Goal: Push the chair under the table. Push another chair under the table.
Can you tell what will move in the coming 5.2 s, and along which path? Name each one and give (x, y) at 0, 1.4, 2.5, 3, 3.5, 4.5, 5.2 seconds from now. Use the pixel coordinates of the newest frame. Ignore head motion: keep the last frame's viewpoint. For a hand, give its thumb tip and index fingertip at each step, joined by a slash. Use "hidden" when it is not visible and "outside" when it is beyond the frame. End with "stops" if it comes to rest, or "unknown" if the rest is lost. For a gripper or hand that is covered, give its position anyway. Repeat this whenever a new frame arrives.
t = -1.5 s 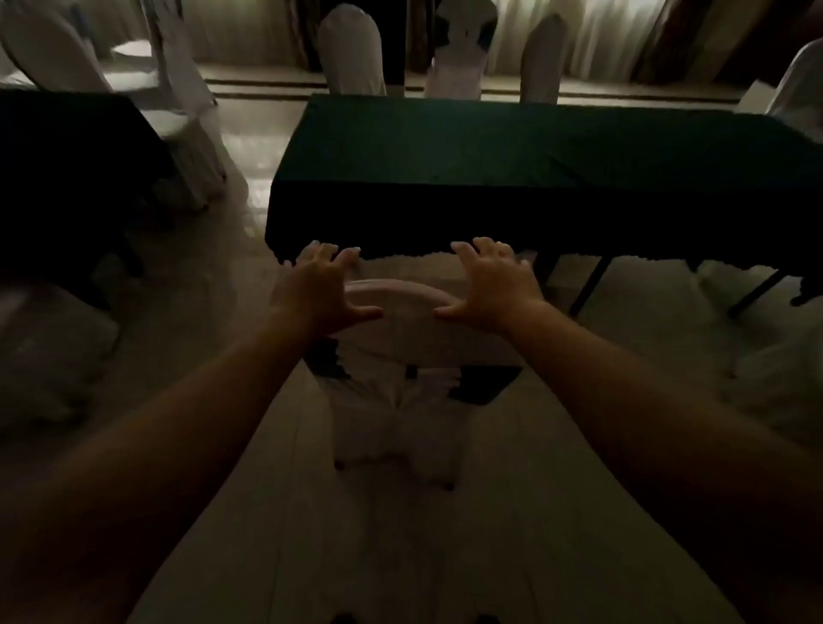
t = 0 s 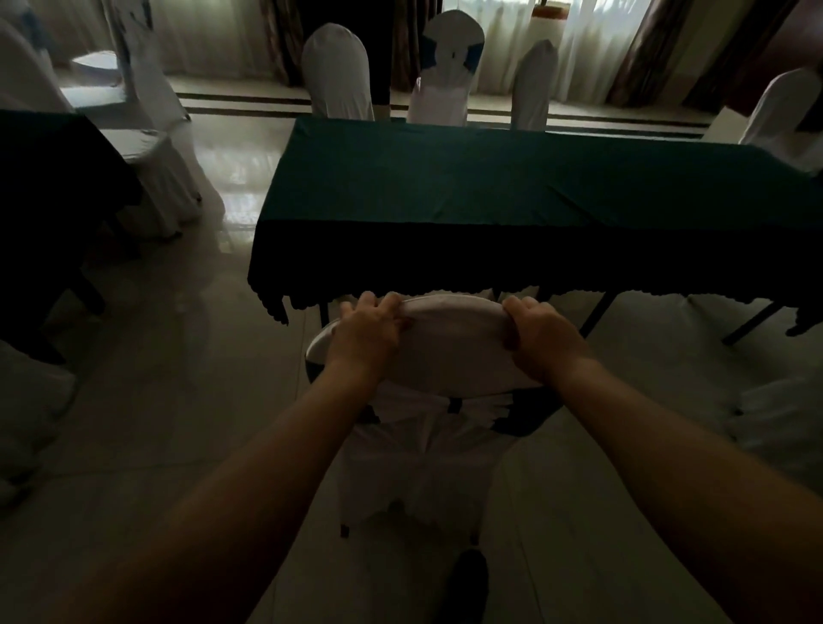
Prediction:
white-covered chair with blue sash: (431, 405) (463, 245) (446, 228) (447, 229) (451, 231) hidden hidden
left hand: (404, 312)/(397, 298) (398, 205)/(400, 188) (393, 207)/(394, 191) (400, 203)/(403, 187) (452, 187)/(449, 165) outside outside
right hand: (514, 341)/(506, 308) (512, 188)/(506, 169) (496, 201)/(490, 182) (500, 195)/(492, 177) (500, 192)/(497, 173) outside outside

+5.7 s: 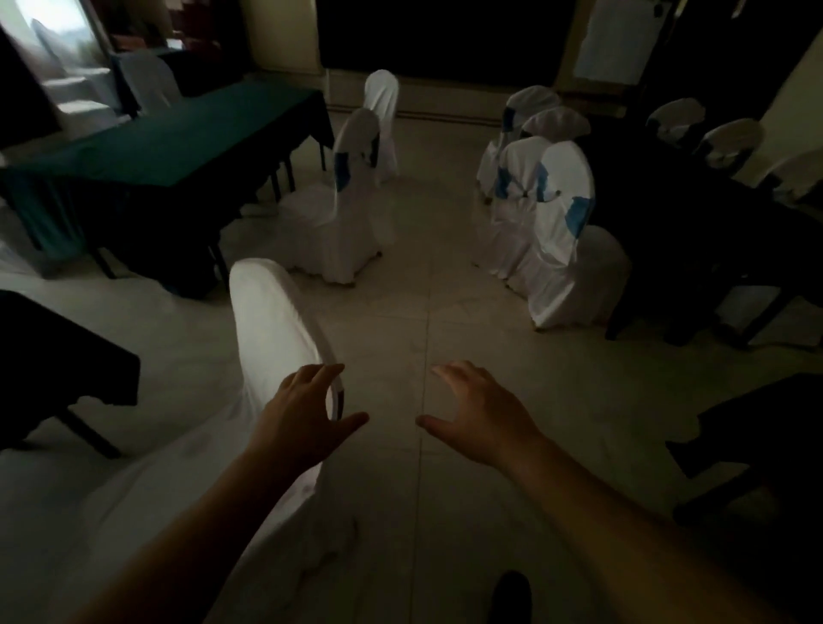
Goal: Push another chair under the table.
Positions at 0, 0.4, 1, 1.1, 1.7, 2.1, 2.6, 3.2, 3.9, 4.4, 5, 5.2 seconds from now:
white-covered chair with blue sash: (251, 431) (251, 431) (251, 431) (251, 431) (257, 433) (260, 451) (249, 456) (199, 480) (29, 531) outside outside outside
left hand: (370, 417)/(339, 361) (363, 329)/(319, 304) (309, 280)/(263, 281) (305, 274)/(261, 276) (301, 279)/(272, 296) (304, 309)/(290, 315) (290, 318)/(279, 333) (203, 341)/(184, 346) outside outside outside outside
right hand: (419, 416)/(434, 360) (420, 304)/(406, 269) (330, 255)/(295, 232) (320, 252)/(282, 230) (286, 258)/(246, 258) (270, 277)/(249, 275) (258, 285)/(240, 283) (214, 292)/(196, 285) (31, 319)/(10, 309) outside outside outside

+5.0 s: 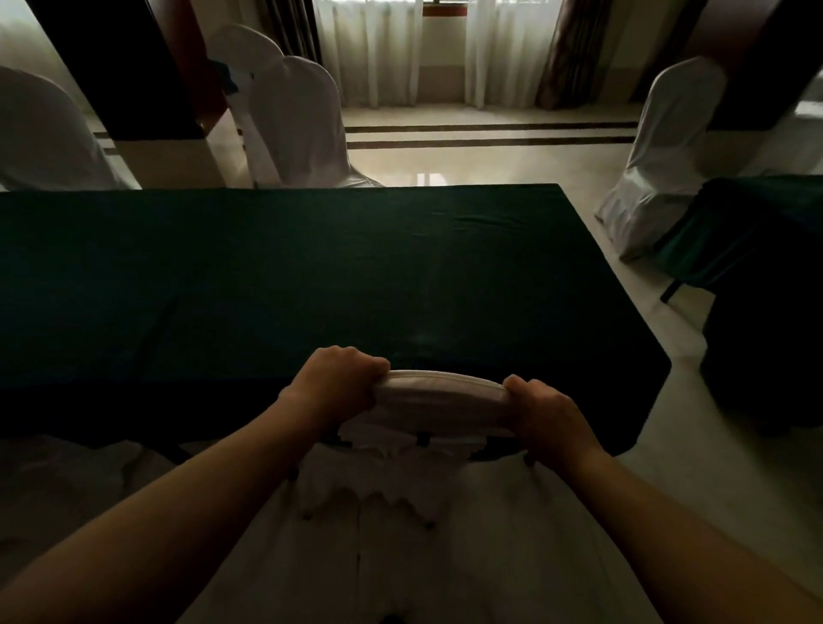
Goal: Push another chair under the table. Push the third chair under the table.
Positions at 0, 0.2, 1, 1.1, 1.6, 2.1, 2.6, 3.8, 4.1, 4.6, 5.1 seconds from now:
white-covered chair with blue sash: (409, 435) (415, 423) (426, 434) (436, 430) (434, 432) (363, 198) stops
left hand: (372, 391)/(375, 378) (374, 379)/(377, 366) (371, 412)/(366, 390) (384, 409)/(379, 386) (379, 417)/(376, 392) (477, 374)/(468, 343) (753, 314)/(718, 270) (674, 137)/(652, 122) (640, 110)/(616, 102) (550, 89)/(529, 92) (473, 65)/(456, 66)
right hand: (505, 428)/(508, 398) (499, 409)/(502, 377) (488, 404)/(493, 393) (499, 393)/(504, 383) (503, 402)/(505, 386) (537, 379)/(540, 336) (814, 324)/(815, 277) (704, 132)/(695, 114) (663, 104)/(651, 87) (565, 76)/(551, 66) (484, 59)/(472, 53)

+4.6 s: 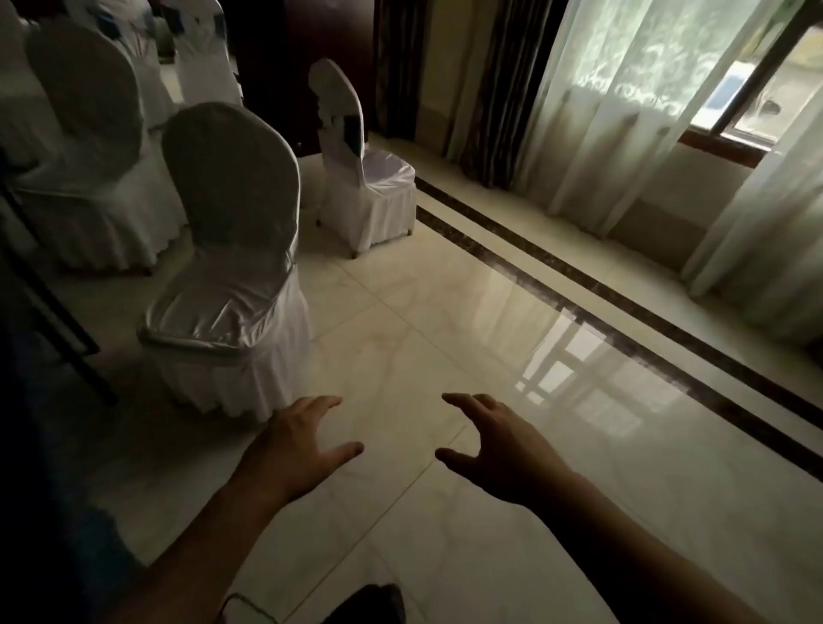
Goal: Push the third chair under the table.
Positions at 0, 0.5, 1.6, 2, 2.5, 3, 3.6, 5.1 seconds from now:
white-covered chair with blue sash: (231, 264) (231, 264) (231, 264) (231, 264) (237, 258) (237, 266) (247, 259) (204, 378)
left hand: (361, 447)/(342, 400) (412, 249)/(392, 232) (252, 100)/(222, 111) (219, 111)/(198, 127) (245, 98)/(241, 120) (261, 139)/(256, 138) (270, 142)/(269, 144) (234, 263)/(223, 270)
right hand: (437, 453)/(444, 388) (453, 251)/(451, 225) (264, 101)/(241, 86) (206, 108)/(193, 108) (218, 109)/(195, 114) (206, 127)/(195, 127) (211, 121)/(212, 112) (161, 226)/(143, 229)

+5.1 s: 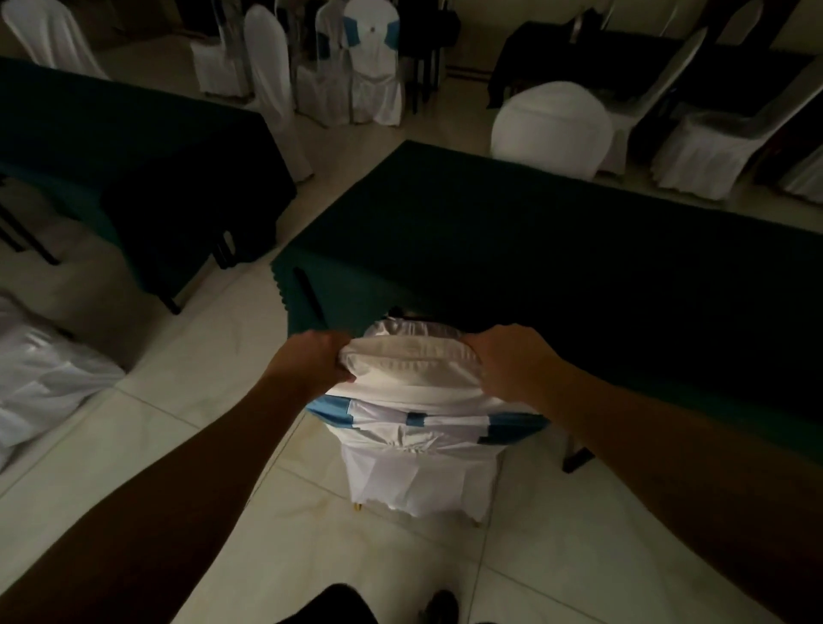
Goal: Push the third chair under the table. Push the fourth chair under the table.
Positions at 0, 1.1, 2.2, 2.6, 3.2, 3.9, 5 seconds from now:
white-covered chair with blue sash: (417, 414) (408, 350) (406, 359) stops
left hand: (354, 378)/(348, 352) (346, 264)/(344, 245) (387, 283)/(392, 238) (554, 364)/(562, 309) outside unknown
right hand: (472, 376)/(468, 351) (436, 272)/(435, 256) (431, 315)/(466, 270) (633, 423)/(699, 386) outside unknown

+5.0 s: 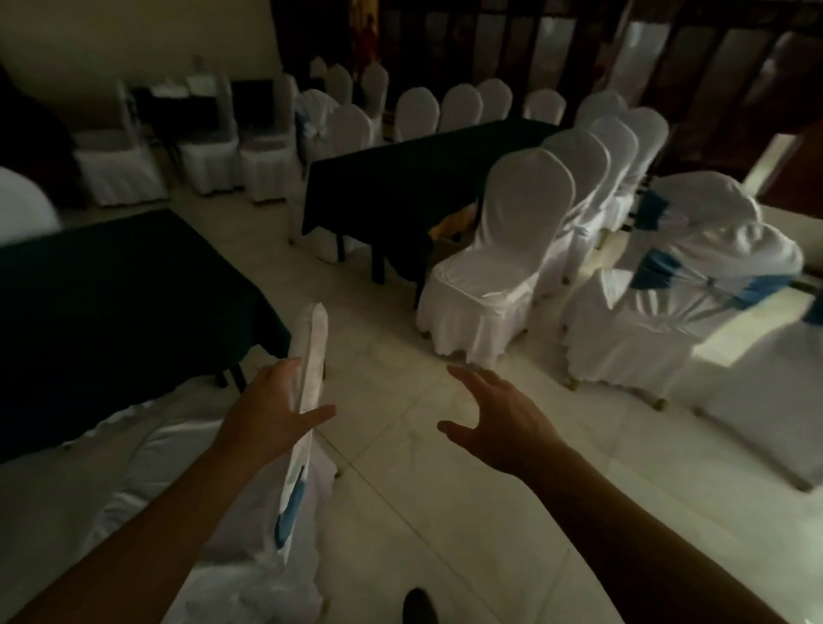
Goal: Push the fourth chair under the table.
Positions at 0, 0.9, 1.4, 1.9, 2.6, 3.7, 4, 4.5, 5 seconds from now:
white-covered chair with blue sash: (251, 482) (251, 482) (261, 478) (261, 483) (242, 503) (100, 513) (84, 509) (52, 529) (10, 516)
left hand: (336, 409)/(299, 362) (317, 355)/(241, 362) (319, 412)/(273, 414) (295, 432)/(263, 433) (234, 475)/(212, 478) outside outside outside outside
right hand: (438, 424)/(452, 361) (335, 325)/(305, 299) (331, 340)/(310, 328) (315, 342)/(313, 319) (293, 373)/(294, 352) (63, 368)/(53, 338) (35, 372)/(26, 343) outside outside

